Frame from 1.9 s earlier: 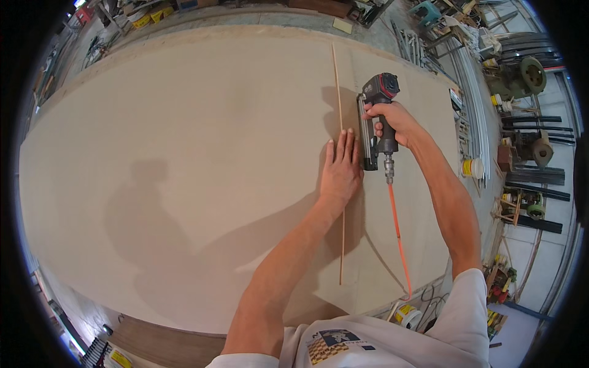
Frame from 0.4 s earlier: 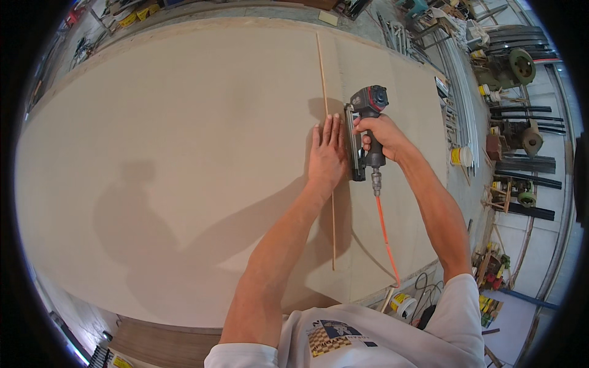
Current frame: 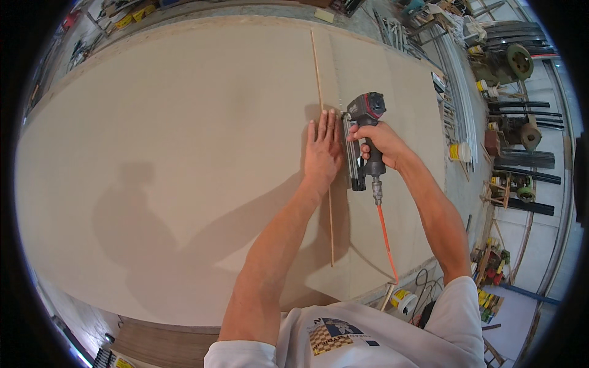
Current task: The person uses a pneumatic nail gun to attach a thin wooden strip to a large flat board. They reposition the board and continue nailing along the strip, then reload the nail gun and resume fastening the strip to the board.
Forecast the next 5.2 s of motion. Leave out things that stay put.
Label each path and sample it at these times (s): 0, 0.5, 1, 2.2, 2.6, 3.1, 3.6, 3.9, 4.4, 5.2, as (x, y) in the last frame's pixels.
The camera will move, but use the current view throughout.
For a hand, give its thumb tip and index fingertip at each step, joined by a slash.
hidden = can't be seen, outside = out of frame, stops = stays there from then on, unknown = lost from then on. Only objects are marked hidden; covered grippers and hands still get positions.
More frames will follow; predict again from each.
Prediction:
black and red pneumatic nail gun: (365, 134) (364, 132) (364, 133) (367, 135) (366, 136) (364, 137) (364, 139) (363, 139) (360, 145) (357, 157)
thin wooden strip: (335, 145) (335, 134) (333, 122) (333, 103) (332, 99) (333, 91) (330, 92) (330, 92) (326, 90) (325, 90)
left hand: (337, 147)/(335, 118) (335, 134)/(336, 106) (333, 119)/(332, 94) (336, 99)/(335, 78) (334, 95)/(334, 74) (333, 86)/(334, 66) (331, 81)/(331, 62) (331, 82)/(332, 63) (328, 80)/(329, 61) (327, 75)/(328, 59)
right hand: (356, 133)/(354, 131) (355, 132)/(352, 129) (356, 136)/(353, 134) (357, 140)/(355, 135) (357, 143)/(356, 139) (357, 141)/(355, 142) (356, 143)/(355, 145) (354, 143)/(353, 141) (351, 149)/(351, 149) (349, 164)/(348, 165)

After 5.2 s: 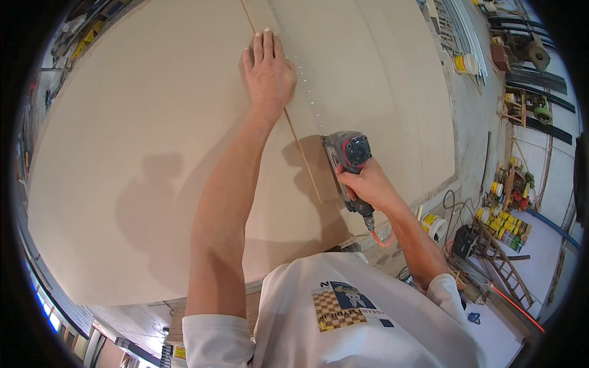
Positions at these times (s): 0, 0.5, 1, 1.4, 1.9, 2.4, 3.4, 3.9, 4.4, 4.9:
black and red pneumatic nail gun: (349, 164) (352, 173) (352, 179) (352, 190) (354, 199) (347, 163) (354, 172) (363, 210) (378, 218) (384, 214)
thin wooden strip: (286, 79) (288, 77) (285, 78) (284, 79) (284, 77) (284, 74) (282, 72) (279, 79) (276, 77) (298, 154)
left hand: (282, 58)/(274, 35) (285, 54)/(278, 32) (282, 56)/(276, 34) (283, 54)/(277, 33) (283, 52)/(277, 30) (282, 51)/(275, 29) (279, 51)/(273, 30) (278, 49)/(272, 27) (287, 45)/(268, 23) (304, 133)/(291, 107)
right hand: (340, 176)/(340, 176) (341, 185)/(345, 189) (343, 193)/(349, 197) (345, 204)/(343, 197) (345, 212)/(347, 211) (340, 173)/(340, 172) (347, 185)/(342, 180) (351, 220)/(357, 225) (368, 226)/(365, 215) (377, 218)/(374, 210)

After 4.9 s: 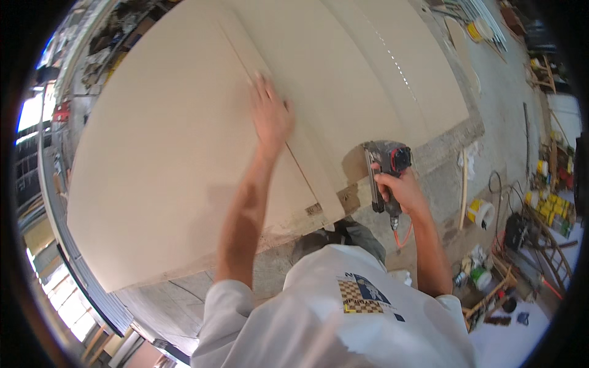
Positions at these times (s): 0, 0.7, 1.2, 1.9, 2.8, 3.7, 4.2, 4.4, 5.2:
black and red pneumatic nail gun: (387, 170) (387, 166) (384, 165) (385, 164) (383, 162) (384, 163) (356, 168) (341, 177) (331, 184)
left hand: (285, 98)/(265, 77) (270, 67)/(250, 54) (266, 68)/(246, 55) (263, 65)/(246, 53) (261, 66)/(244, 52) (263, 62)/(246, 52) (270, 64)/(254, 53) (271, 66)/(254, 54) (263, 55)/(249, 45)
right hand: (378, 176)/(375, 168) (381, 172)/(377, 166) (378, 171)/(375, 166) (379, 171)/(374, 165) (376, 170)/(372, 164) (375, 170)/(371, 164) (349, 181)/(350, 182) (337, 191)/(341, 192) (331, 193)/(333, 186)

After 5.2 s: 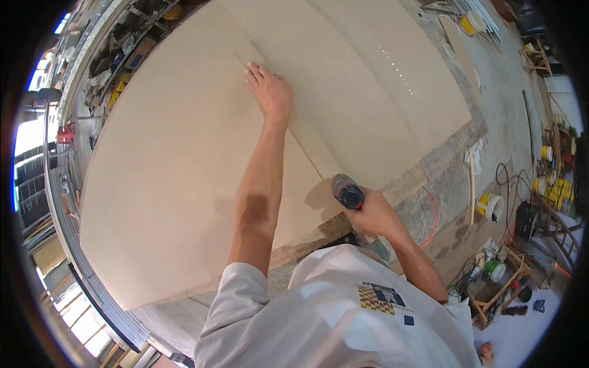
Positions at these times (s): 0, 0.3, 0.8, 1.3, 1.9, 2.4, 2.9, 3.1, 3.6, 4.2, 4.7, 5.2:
black and red pneumatic nail gun: (350, 197) (348, 196) (351, 194) (355, 162) (354, 166) (357, 168) (361, 178) (362, 179) (364, 186) (365, 191) (370, 199) (372, 206)
thin wooden strip: (302, 133) (305, 134) (305, 141) (296, 155) (288, 157) (284, 158) (287, 157) (288, 155) (290, 151) (295, 151) (301, 151) (307, 150)
left hand: (275, 76)/(260, 66) (274, 75)/(259, 65) (304, 124)/(289, 106) (305, 121)/(291, 104) stops
right hand: (350, 205)/(351, 198) (349, 206)/(351, 199) (352, 205)/(354, 199) (347, 169)/(347, 167) (346, 176)/(349, 176) (350, 178)/(350, 176) (354, 188)/(355, 188) (355, 191)/(356, 190) (357, 197)/(357, 197) (361, 206)/(363, 208) (365, 215)/(368, 214) (367, 223)/(369, 215)

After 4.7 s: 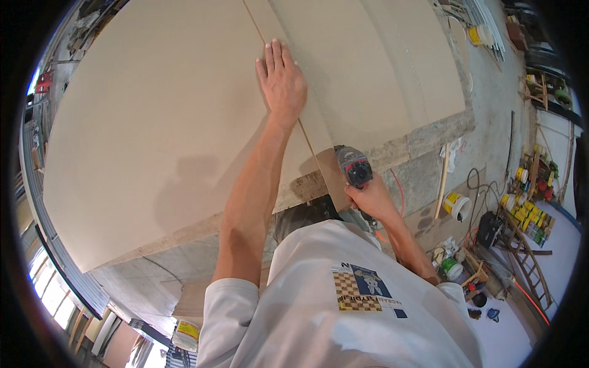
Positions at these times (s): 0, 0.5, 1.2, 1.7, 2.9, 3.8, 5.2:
black and red pneumatic nail gun: (355, 172) (355, 180) (355, 187) (374, 199) (461, 166) outside outside
thin wooden strip: (298, 94) (299, 95) (299, 97) (298, 92) (392, 41) (396, 13) (396, 13)
left hand: (293, 64)/(283, 46) (290, 66)/(282, 45) (289, 66)/(281, 45) (293, 66)/(282, 46) (386, 26)/(372, 8) (367, 38)/(353, 13) (378, 43)/(362, 13)
right hand: (348, 188)/(351, 189) (348, 198)/(350, 189) (349, 200)/(355, 198) (368, 218)/(371, 207) (456, 167)/(457, 165) outside outside

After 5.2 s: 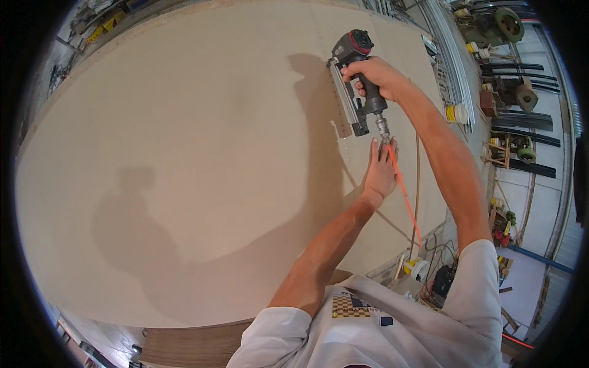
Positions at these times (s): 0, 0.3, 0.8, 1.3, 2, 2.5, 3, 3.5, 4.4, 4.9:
black and red pneumatic nail gun: (356, 75) (357, 73) (352, 73) (352, 71) (428, 127) (444, 196) (437, 198) (433, 208) (430, 205) (428, 204)
left hand: (398, 174)/(394, 145) (391, 176)/(388, 148) (398, 177)/(394, 149) (399, 175)/(395, 147) (396, 167)/(391, 141) (361, 235)/(357, 209) (335, 182)/(322, 159) (339, 159)/(325, 133) (332, 271)/(343, 258) (327, 274)/(340, 261)
right hand: (347, 72)/(348, 75) (351, 68)/(350, 69) (342, 71)/(344, 71) (340, 70)/(341, 70) (422, 124)/(418, 123) (440, 196)/(441, 198) (433, 198)/(438, 198) (427, 209)/(439, 201) (420, 221)/(433, 210) (424, 216)/(430, 212)

